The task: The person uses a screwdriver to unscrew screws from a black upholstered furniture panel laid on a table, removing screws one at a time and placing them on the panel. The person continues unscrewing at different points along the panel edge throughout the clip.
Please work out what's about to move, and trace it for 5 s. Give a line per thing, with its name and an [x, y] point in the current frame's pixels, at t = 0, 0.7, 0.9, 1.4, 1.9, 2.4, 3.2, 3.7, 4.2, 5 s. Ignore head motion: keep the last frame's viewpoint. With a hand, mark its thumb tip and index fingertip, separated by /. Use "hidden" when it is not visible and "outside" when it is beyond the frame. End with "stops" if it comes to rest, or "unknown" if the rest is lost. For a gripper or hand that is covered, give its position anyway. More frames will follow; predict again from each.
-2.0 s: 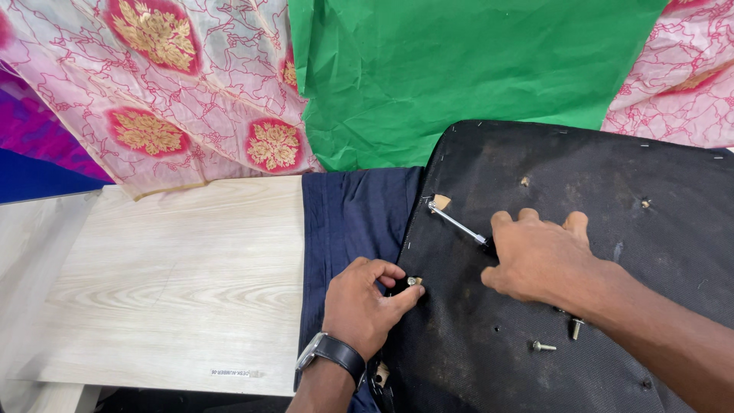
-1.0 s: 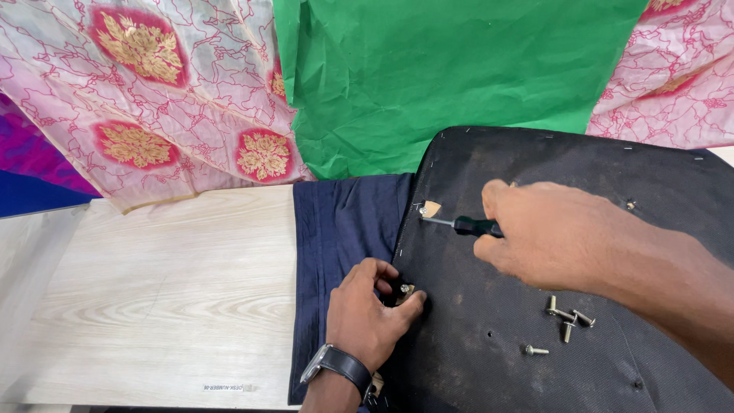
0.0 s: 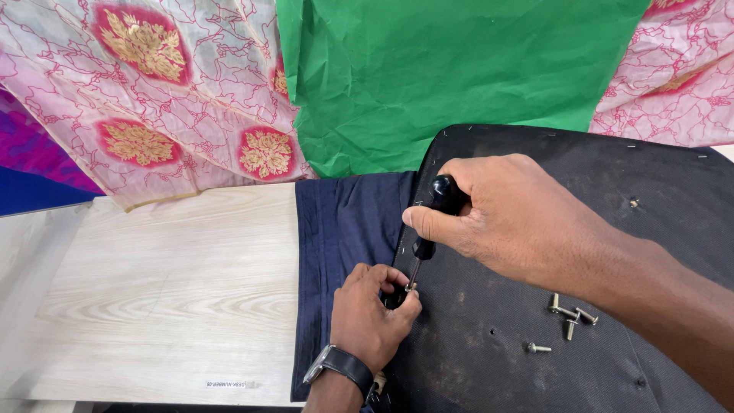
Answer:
left hand: [415, 297]/[404, 288] [417, 292]/[408, 291] [413, 292]/[408, 288] [424, 289]/[405, 280] [415, 283]/[410, 274] [411, 298]/[401, 266] [412, 284]/[413, 281] [428, 291]/[407, 278] [423, 274]/[416, 281] [422, 261]/[426, 247]
right hand: [414, 219]/[464, 241] [387, 219]/[388, 182] [462, 224]/[431, 200] [399, 237]/[479, 217] [448, 243]/[414, 215] [404, 221]/[488, 239] [462, 219]/[446, 200] [395, 212]/[489, 223] [457, 221]/[430, 200] [424, 221]/[399, 199]

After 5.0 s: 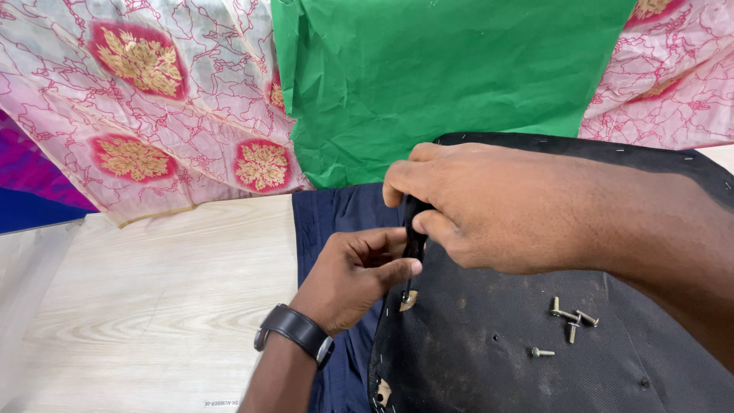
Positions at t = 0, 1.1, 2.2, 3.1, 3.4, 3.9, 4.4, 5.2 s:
left hand: [418, 267]/[421, 253] [436, 282]/[409, 255] [434, 280]/[392, 262] [426, 275]/[389, 258] [422, 269]/[408, 241] [426, 273]/[411, 238] [426, 269]/[405, 236] [436, 270]/[404, 248]
right hand: [418, 226]/[394, 206] [430, 218]/[441, 197] [387, 223]/[473, 224] [393, 219]/[463, 207] [426, 220]/[402, 192] [397, 228]/[437, 209] [397, 215]/[461, 202] [396, 212]/[444, 200]

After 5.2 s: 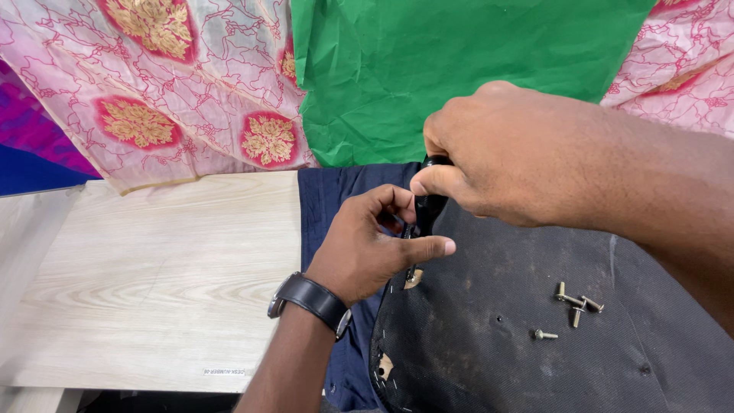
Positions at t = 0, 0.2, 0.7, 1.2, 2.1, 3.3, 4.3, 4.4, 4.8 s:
left hand: [450, 251]/[416, 228] [451, 245]/[420, 215] [433, 239]/[431, 212] [435, 242]/[407, 227] [444, 245]/[404, 232] [436, 243]/[423, 226] [447, 242]/[424, 227] [442, 239]/[421, 222] [466, 251]/[422, 223]
right hand: [415, 186]/[465, 176] [395, 188]/[485, 184] [439, 182]/[424, 161] [429, 186]/[424, 172] [414, 185]/[426, 154] [469, 179]/[448, 162] [440, 184]/[473, 172] [466, 187]/[460, 164] [449, 178]/[474, 173]

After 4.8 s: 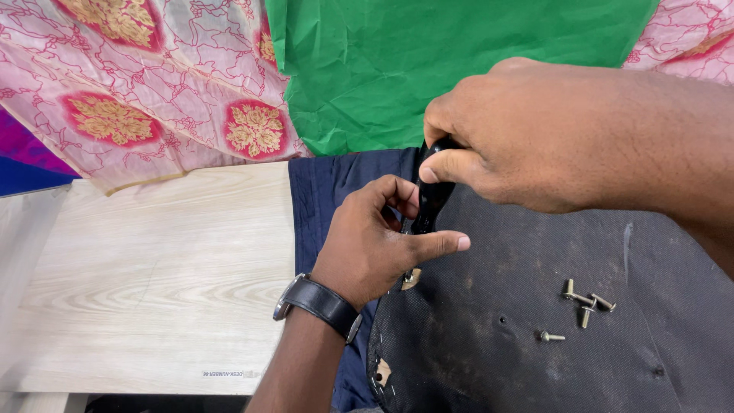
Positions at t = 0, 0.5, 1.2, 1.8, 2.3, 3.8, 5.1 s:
left hand: [465, 248]/[419, 219] [440, 234]/[421, 216] [444, 245]/[422, 210] [453, 242]/[412, 221] [428, 241]/[421, 226] [449, 246]/[416, 219] [454, 250]/[416, 228]
right hand: [442, 171]/[471, 163] [444, 183]/[454, 141] [441, 165]/[491, 161] [416, 176]/[501, 175] [440, 183]/[421, 150] [438, 170]/[485, 165] [436, 190]/[513, 189]

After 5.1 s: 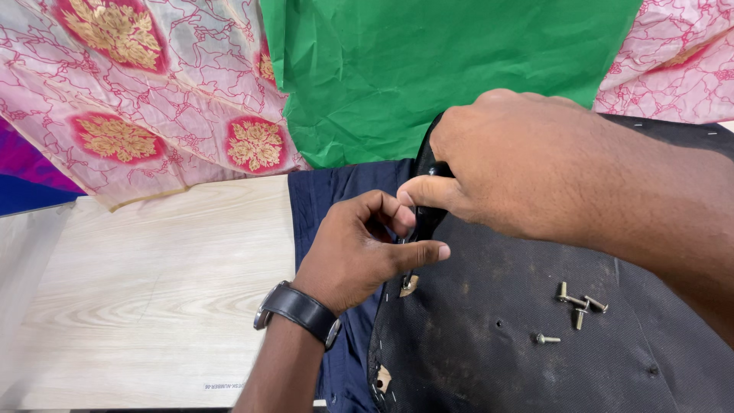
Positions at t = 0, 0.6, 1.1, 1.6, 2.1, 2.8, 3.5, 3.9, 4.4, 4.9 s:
black-handled screwdriver: [424, 228] [419, 228] [417, 236] [421, 239] [413, 239] [418, 232] [419, 229] [420, 235] [413, 235] [424, 230]
left hand: [443, 255]/[407, 234] [413, 252]/[423, 247] [396, 246]/[398, 236] [429, 264]/[410, 250] [439, 269]/[413, 240] [434, 253]/[416, 229] [444, 257]/[402, 241] [441, 259]/[415, 245] [445, 256]/[405, 232] [439, 253]/[407, 244]
right hand: [423, 198]/[496, 195] [440, 201]/[418, 173] [403, 197]/[478, 200] [410, 204]/[466, 206] [430, 209]/[441, 188] [416, 218]/[413, 194] [401, 203]/[488, 195] [420, 203]/[478, 215] [431, 203]/[434, 174] [396, 188]/[488, 194]

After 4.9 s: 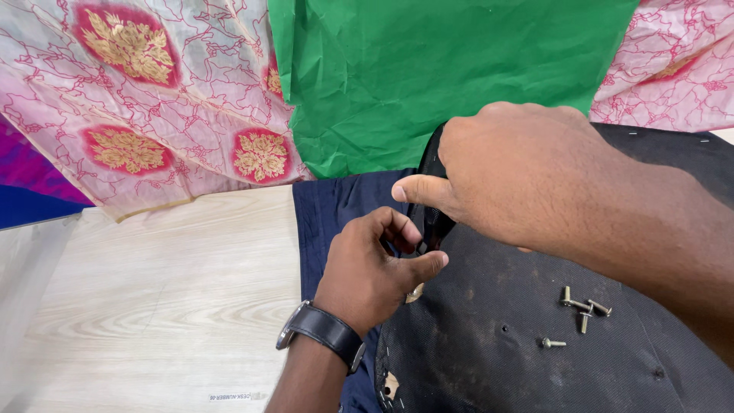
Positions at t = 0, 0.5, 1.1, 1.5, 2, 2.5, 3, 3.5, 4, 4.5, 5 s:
black-handled screwdriver: [432, 237] [424, 238] [418, 238] [421, 236] [423, 237] [424, 236] [420, 229] [424, 240] [428, 239] [438, 238] [422, 234]
left hand: [446, 261]/[414, 252] [433, 269]/[408, 251] [450, 263]/[409, 249] [437, 260]/[421, 233] [455, 263]/[414, 244] [434, 264]/[417, 234] [433, 254]/[415, 230] [452, 270]/[421, 258] [455, 267]/[433, 235] [453, 270]/[434, 241] [435, 258]/[419, 230]
right hand: [406, 196]/[496, 203] [434, 220]/[411, 180] [407, 203]/[480, 207] [436, 223]/[421, 195] [422, 200]/[452, 191] [412, 198]/[478, 196] [424, 192]/[434, 173] [410, 189]/[491, 219] [461, 212]/[459, 190] [436, 179]/[531, 235] [444, 201]/[445, 173]

